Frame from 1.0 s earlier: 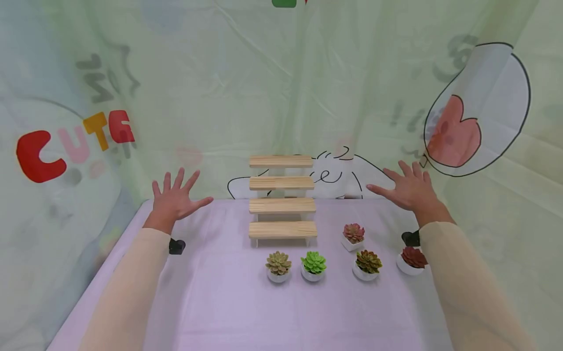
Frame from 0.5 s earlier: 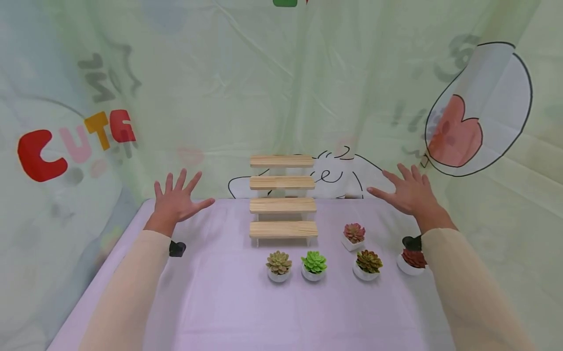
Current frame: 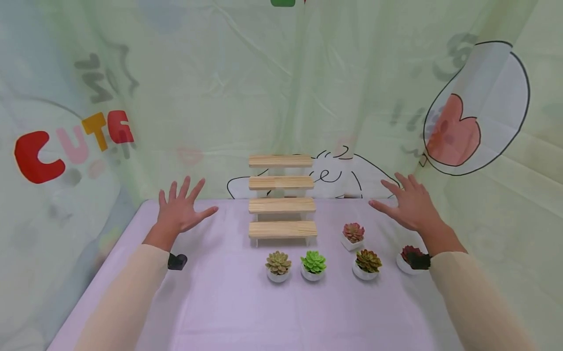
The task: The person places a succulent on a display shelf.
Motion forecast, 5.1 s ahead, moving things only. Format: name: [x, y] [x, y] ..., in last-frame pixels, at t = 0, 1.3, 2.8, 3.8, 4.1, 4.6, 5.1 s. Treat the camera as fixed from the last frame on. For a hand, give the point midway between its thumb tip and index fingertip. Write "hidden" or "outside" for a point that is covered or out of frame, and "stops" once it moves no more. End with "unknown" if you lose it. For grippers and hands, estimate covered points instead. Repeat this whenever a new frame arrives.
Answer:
dark red succulent in round white pot: [409, 259] [409, 259] [413, 259] [412, 259] [411, 259] [404, 250] [392, 236]
left hand: [223, 194] [256, 220] [269, 225] stops
right hand: [390, 192] [413, 245] [427, 253] [423, 256] [423, 255] [416, 245] [403, 233]

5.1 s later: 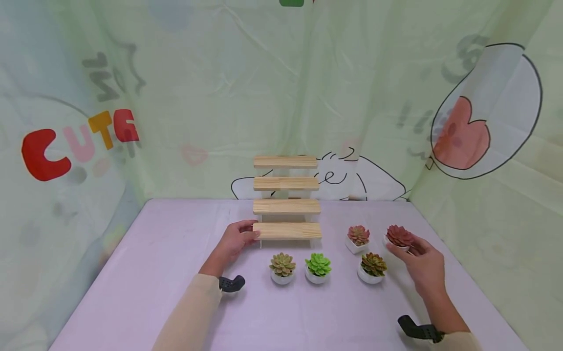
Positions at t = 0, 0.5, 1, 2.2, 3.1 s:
dark red succulent in round white pot: [398, 240] [378, 225] [353, 216] [304, 197] [282, 171]
right hand: [409, 237] [390, 222] [364, 214] [316, 197] [294, 171]

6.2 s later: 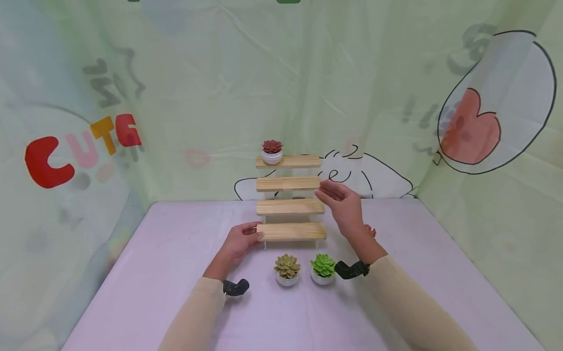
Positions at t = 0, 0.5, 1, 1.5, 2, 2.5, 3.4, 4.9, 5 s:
olive-brown succulent in round white pot: [378, 267] [378, 267] [378, 267] [378, 267] [379, 268] [379, 268] [370, 262] [338, 216] [336, 214]
right hand: [332, 187] [353, 219] [380, 241] [389, 256] [390, 264] [390, 266] [381, 261] [351, 217] [349, 214]

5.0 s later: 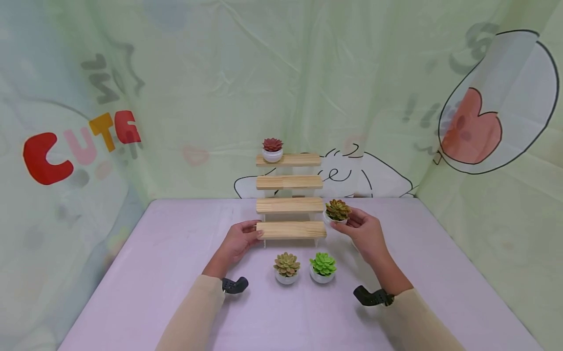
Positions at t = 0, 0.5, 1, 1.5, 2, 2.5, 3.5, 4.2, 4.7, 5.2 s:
olive-brown succulent in round white pot: [337, 214] [327, 198] [320, 180] [314, 164] [310, 153] [306, 148] stops
right hand: [349, 213] [340, 199] [333, 182] [326, 166] [324, 154] [320, 149] [322, 151] [339, 163] [356, 181] [370, 202]

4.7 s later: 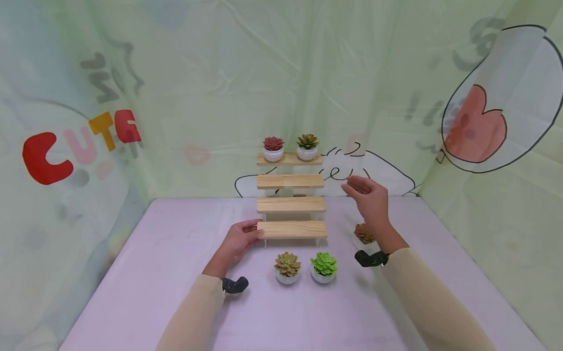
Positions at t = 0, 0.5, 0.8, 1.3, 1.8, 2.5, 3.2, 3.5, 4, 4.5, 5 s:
pink succulent in square white pot: [363, 237] [363, 237] [363, 237] [363, 237] [365, 237] [364, 237] [359, 236] [353, 232] [339, 224] [329, 212] [318, 204]
right hand: [358, 181] [372, 202] [377, 215] [380, 229] [378, 234] [377, 236] [373, 235] [367, 232] [355, 224] [343, 212] [333, 203]

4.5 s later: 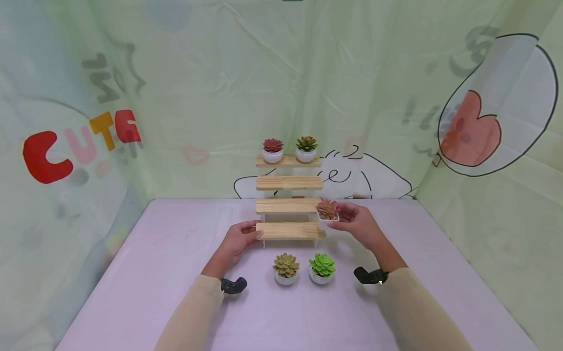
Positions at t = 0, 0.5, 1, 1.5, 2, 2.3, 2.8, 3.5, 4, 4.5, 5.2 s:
pink succulent in square white pot: [327, 214] [316, 205] [304, 193] [292, 184] [282, 177] [278, 174] [274, 173] stops
right hand: [341, 214] [331, 204] [319, 194] [308, 184] [295, 176] [292, 174] [288, 173] [289, 173] [301, 185] [317, 207] [329, 244]

